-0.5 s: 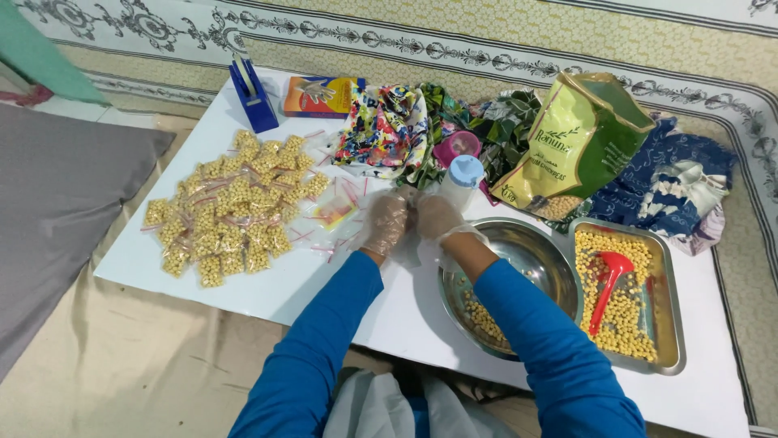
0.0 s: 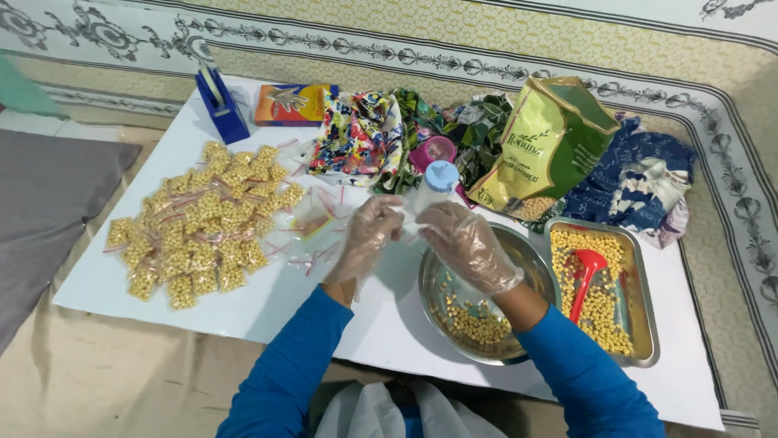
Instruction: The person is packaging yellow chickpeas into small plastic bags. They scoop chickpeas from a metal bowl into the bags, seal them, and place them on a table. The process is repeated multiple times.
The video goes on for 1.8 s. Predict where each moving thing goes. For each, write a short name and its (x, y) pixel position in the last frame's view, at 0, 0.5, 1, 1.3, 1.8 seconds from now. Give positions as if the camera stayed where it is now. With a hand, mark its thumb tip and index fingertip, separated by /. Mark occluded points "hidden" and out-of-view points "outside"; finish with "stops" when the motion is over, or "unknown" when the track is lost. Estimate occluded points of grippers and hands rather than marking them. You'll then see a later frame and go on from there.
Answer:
small clear plastic zip bag: (411, 223) (501, 256) (516, 269) (514, 272) (507, 267)
left hand: (403, 218)/(403, 203) (490, 244)/(491, 223) (513, 264)/(515, 229) (506, 269)/(517, 234) (505, 269)/(507, 232)
right hand: (421, 233)/(417, 216) (515, 255)/(514, 249) (516, 256)/(515, 256) (511, 256)/(508, 253) (516, 248)/(507, 249)

